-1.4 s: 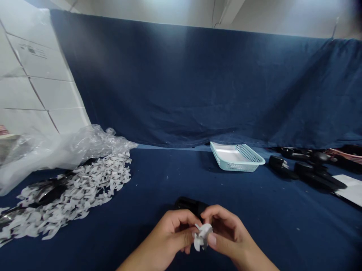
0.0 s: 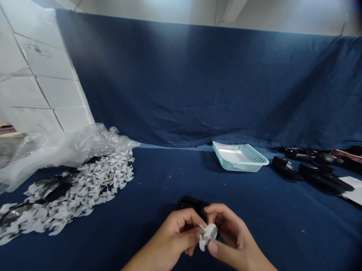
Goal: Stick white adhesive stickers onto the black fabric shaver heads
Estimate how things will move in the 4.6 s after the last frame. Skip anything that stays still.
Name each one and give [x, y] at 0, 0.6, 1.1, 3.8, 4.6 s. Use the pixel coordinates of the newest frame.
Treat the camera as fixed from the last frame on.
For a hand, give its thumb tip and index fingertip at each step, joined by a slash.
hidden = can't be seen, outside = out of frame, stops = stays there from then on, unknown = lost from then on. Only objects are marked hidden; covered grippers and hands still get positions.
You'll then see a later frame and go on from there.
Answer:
bunch of white adhesive stickers: [208, 236] [210, 241] [209, 243] [199, 251] [199, 259]
left hand: [210, 233]/[206, 237] [212, 241]/[206, 242] [210, 237]/[204, 246] [197, 240]/[194, 250] [204, 239]/[199, 261]
right hand: [211, 247]/[205, 214] [208, 250]/[204, 218] [210, 254]/[206, 240] [221, 236]/[209, 209] [205, 267]/[198, 252]

